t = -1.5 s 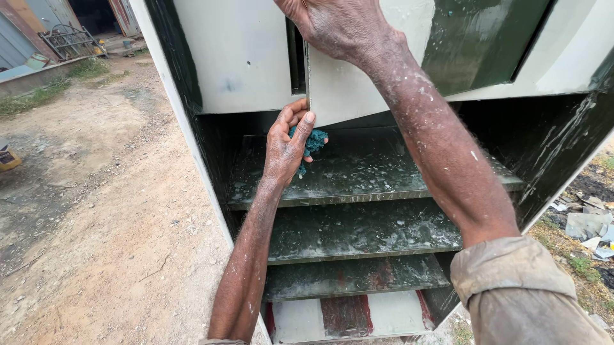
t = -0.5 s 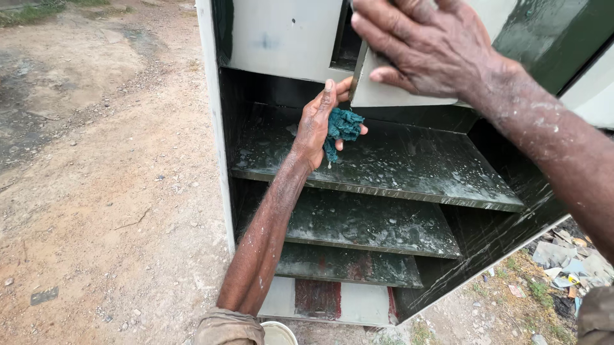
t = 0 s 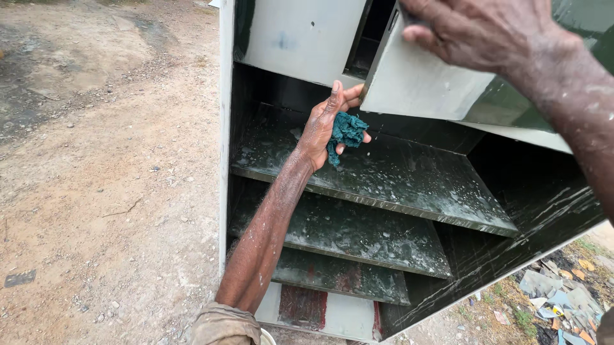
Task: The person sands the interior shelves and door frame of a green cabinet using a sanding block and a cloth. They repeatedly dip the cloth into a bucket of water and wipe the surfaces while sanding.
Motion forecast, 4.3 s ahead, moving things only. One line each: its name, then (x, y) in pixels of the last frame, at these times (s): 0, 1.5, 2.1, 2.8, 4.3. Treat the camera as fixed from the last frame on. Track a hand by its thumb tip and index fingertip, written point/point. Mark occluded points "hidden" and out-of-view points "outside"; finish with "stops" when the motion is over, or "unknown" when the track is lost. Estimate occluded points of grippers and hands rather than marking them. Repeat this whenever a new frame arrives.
teal cloth rag: (347, 131) (340, 133) (336, 132) (321, 98) (344, 99)
folded grey sandpaper: hidden (389, 26) (401, 105) (409, 152) (374, 131)
grey and green cabinet door: (485, 58) (478, 62) (453, 89) (360, 115) (379, 119)
left hand: (333, 84)/(361, 88) (317, 88)/(360, 92) (310, 90)/(359, 89) (337, 81)/(330, 92) (375, 76)/(357, 67)
right hand: (405, 52)/(408, 12) (366, 95)/(351, 52) (386, 98)/(382, 75) (409, 153)/(434, 146) (359, 148)/(399, 128)

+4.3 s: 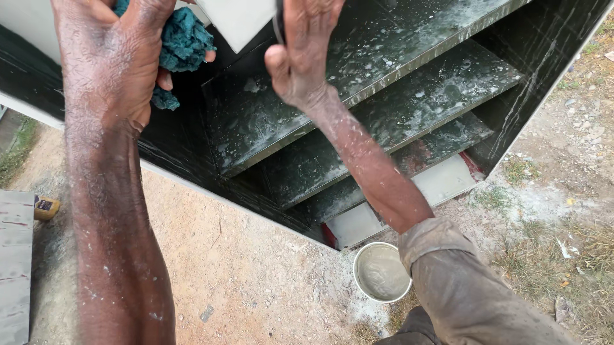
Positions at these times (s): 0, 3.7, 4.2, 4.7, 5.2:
teal cloth rag: (182, 40) (204, 45) (209, 40) (203, 46) (201, 47)
folded grey sandpaper: (279, 21) hidden outside outside hidden
grey and green cabinet door: (245, 17) outside outside outside outside

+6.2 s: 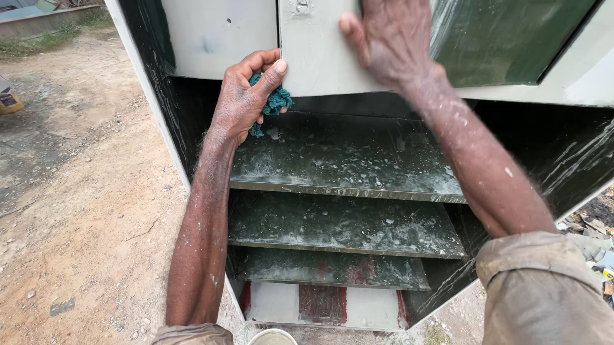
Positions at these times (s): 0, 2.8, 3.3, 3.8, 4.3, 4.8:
teal cloth rag: (275, 100) (291, 108) (296, 110) (290, 114) (282, 116) (278, 113)
grey and green cabinet door: (422, 43) (434, 36) (433, 44) (419, 61) (412, 72) (409, 64)
left hand: (283, 66)/(281, 55) (302, 80)/(300, 68) (305, 81)/(304, 69) (301, 83)/(299, 70) (291, 85)/(290, 72) (284, 81)/(283, 69)

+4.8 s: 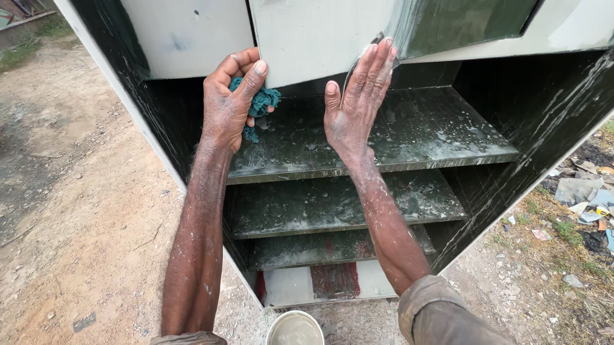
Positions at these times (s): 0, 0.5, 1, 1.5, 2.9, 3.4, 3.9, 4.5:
teal cloth rag: (262, 101) (260, 102) (260, 101) (262, 95) (259, 88) (266, 84) (267, 88) (261, 103)
folded grey sandpaper: (363, 63) (350, 55) (336, 45) (320, 34) hidden hidden hidden (293, 60)
grey and green cabinet door: (389, 31) (394, 19) (387, 31) (388, 25) (389, 24) (396, 11) (388, 25) (385, 57)
left hand: (263, 67)/(260, 54) (262, 67)/(257, 55) (262, 68)/(257, 54) (263, 62)/(260, 47) (243, 46)/(266, 37) (250, 43)/(268, 31) (254, 48)/(271, 33) (270, 67)/(288, 55)
right hand: (336, 46)/(374, 9) (335, 25)/outside (330, 41)/outside (286, 60)/(291, 3) unknown

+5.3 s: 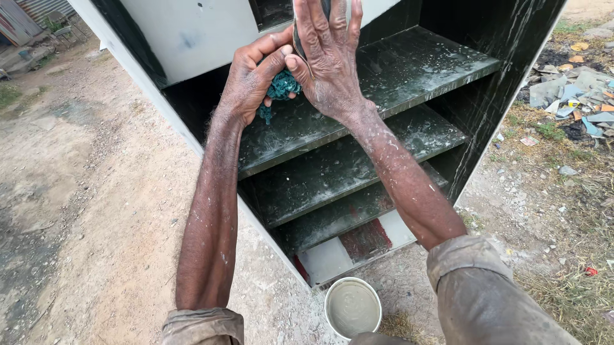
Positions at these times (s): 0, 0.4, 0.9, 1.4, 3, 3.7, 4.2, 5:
teal cloth rag: (282, 86) (282, 87) (300, 87) (308, 85) (308, 84) (305, 84) (300, 86) (294, 88)
folded grey sandpaper: (309, 24) (287, 11) (369, 3) hidden outside (306, 13) (304, 10) (375, 59)
grey and green cabinet door: (369, 10) outside (357, 1) outside outside stops
left hand: (288, 48)/(292, 29) (283, 53)/(289, 38) (303, 58)/(291, 40) (309, 54)/(295, 37) (308, 54)/(296, 36) (304, 53)/(290, 33) (299, 58)/(288, 37) (294, 60)/(279, 38)
right hand: (283, 46)/outside (273, 42)/outside (357, 11)/outside unknown

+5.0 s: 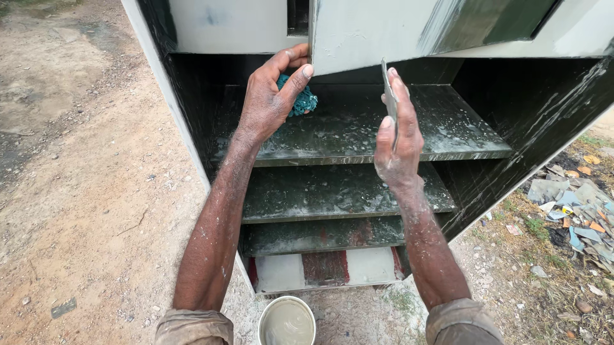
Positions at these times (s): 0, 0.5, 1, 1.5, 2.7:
teal cloth rag: (302, 99) (289, 124) (275, 338) outside hidden
folded grey sandpaper: (390, 101) (398, 114) (336, 247) outside hidden
left hand: (312, 72)/(306, 46) (286, 105)/(281, 105) (261, 326)/(275, 322) outside (290, 322)/(292, 328)
right hand: (385, 118)/(396, 87) (421, 102)/(443, 78) (395, 169)/(402, 160) (288, 341)/(289, 326) (304, 344)/(310, 342)

